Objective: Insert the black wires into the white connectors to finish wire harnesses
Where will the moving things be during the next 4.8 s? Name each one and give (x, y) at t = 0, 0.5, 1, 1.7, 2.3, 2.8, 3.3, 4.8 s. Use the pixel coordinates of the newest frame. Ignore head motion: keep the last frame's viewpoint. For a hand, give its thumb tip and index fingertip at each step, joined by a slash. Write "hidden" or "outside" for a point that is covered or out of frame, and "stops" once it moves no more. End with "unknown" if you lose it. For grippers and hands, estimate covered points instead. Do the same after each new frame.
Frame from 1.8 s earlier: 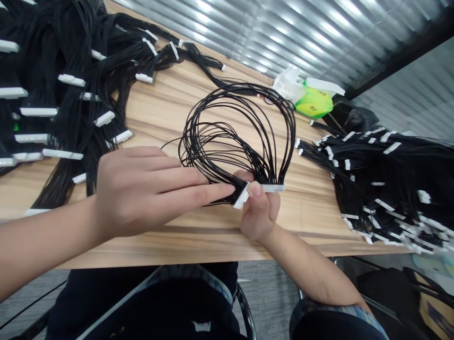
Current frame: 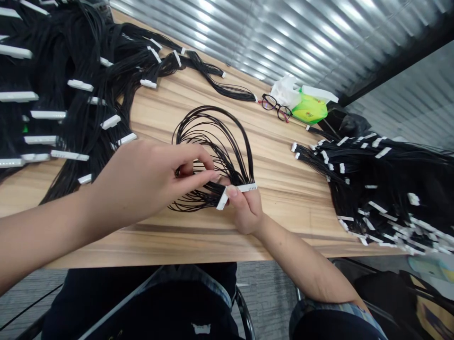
black wire harness with white connectors: (216, 156) (211, 167) (217, 163) (226, 149) (220, 147) (216, 154) (190, 198) (181, 205)
left hand: (216, 171)/(208, 170) (211, 169)/(220, 168) (217, 174)/(231, 174) (214, 182)/(221, 186) (218, 202)/(189, 206) (202, 153)/(194, 152) (206, 159)/(214, 157) unknown
right hand: (224, 189)/(217, 207) (222, 200)/(215, 218) (232, 189)/(218, 208) (243, 179)/(227, 192) (236, 174)/(225, 199) (236, 174)/(222, 204) (220, 209)/(221, 230) (211, 214)/(224, 232)

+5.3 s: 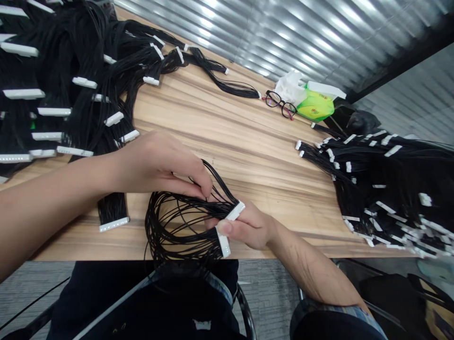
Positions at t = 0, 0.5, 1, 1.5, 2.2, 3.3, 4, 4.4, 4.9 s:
black wire harness with white connectors: (188, 217) (190, 219) (189, 218) (191, 214) (221, 165) (227, 142) (224, 147) (220, 146) (217, 144)
left hand: (208, 191)/(206, 198) (210, 194)/(216, 201) (208, 195)/(215, 201) (212, 190)/(216, 196) (222, 184)/(219, 182) (211, 174)/(217, 180) (217, 177)/(209, 181) (212, 243)/(172, 238) (203, 152)/(200, 154)
right hand: (217, 231)/(224, 240) (215, 226)/(222, 243) (213, 224)/(220, 241) (216, 222)/(226, 241) (239, 187)/(223, 208) (242, 177)/(230, 193) (230, 180)/(223, 201) (244, 162)/(233, 188) (235, 176)/(226, 199)

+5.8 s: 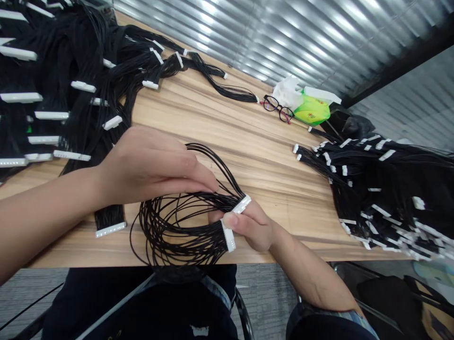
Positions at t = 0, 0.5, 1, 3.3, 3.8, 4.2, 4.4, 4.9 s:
black wire harness with white connectors: (190, 212) (190, 215) (223, 161) (218, 153) (222, 155) (219, 151) (217, 148) (217, 152)
left hand: (203, 185)/(215, 187) (216, 189)/(219, 195) (216, 189)/(217, 183) (212, 178)/(216, 181) (216, 179)/(210, 178) (206, 231)/(207, 210) (211, 183)/(212, 169) (214, 180)/(219, 177)

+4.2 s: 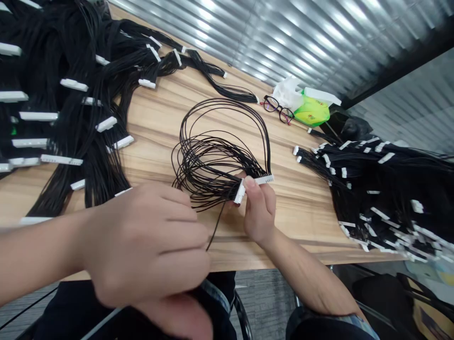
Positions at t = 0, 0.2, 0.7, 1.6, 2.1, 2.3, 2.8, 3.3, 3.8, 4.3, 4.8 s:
black wire harness with white connectors: (221, 156) (219, 153) (219, 157) (222, 160) (222, 161) (222, 158) (217, 158) (219, 158) (214, 159) (209, 158) (215, 160)
left hand: (208, 243)/(209, 218) (213, 191)/(214, 175) (217, 188)/(221, 184) (212, 181)/(217, 184) (215, 181)/(210, 181) (225, 217)/(195, 206) (221, 225)/(205, 219) (211, 178)/(205, 175) (200, 170)/(212, 175) unknown
right hand: (248, 174)/(229, 206) (239, 180)/(225, 209) (240, 181)/(223, 213) (240, 184)/(222, 217) (237, 185)/(221, 219) (243, 179)/(225, 211) (244, 177)/(226, 206) (238, 182)/(224, 214) (231, 181)/(221, 213) (222, 181)/(221, 215) (239, 177)/(223, 208)

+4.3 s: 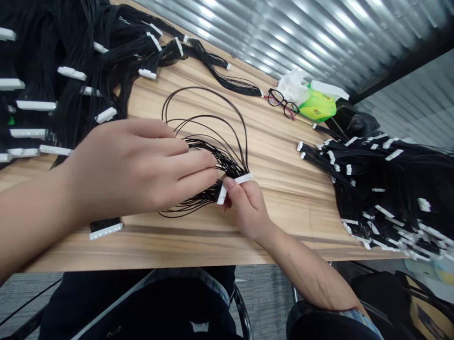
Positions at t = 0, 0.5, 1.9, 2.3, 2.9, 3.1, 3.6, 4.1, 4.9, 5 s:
black wire harness with white connectors: (209, 151) (216, 152) (449, 179) hidden hidden hidden hidden hidden hidden hidden
pile of black wire harnesses: (394, 195) (394, 195) (394, 195) (392, 186) (391, 187) (381, 186) (374, 178) (386, 186) (381, 192) (381, 192)
right hand: (223, 174)/(222, 210) (241, 171)/(224, 203) outside outside outside (445, 213)/outside (399, 205)/(420, 191) (340, 191)/(332, 175) (293, 177)/(290, 163) (290, 176)/(287, 162)

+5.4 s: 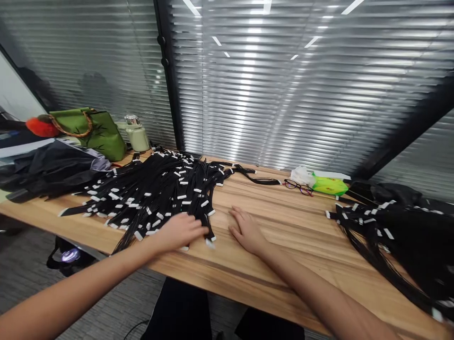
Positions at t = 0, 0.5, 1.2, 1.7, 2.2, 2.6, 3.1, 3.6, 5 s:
black wire harness with white connectors: (186, 215) (193, 103) (272, 196) (259, 208) (239, 210) (241, 215) (265, 208) (261, 213) (253, 215)
left hand: (204, 233)/(205, 220) (202, 88)/(224, 83) (259, 215)/(265, 207) (261, 219)/(261, 217) (254, 215)/(260, 220) (258, 215)/(265, 230) (263, 227)/(256, 230) (260, 234)/(253, 238) (251, 206)/(254, 207)
right hand: (231, 227)/(228, 212) (236, 231)/(240, 194) (274, 210)/(255, 213) (262, 226)/(247, 230) (255, 230)/(249, 248) (258, 233)/(256, 256) (273, 228)/(273, 249) (270, 233)/(270, 253) (270, 233)/(275, 254)

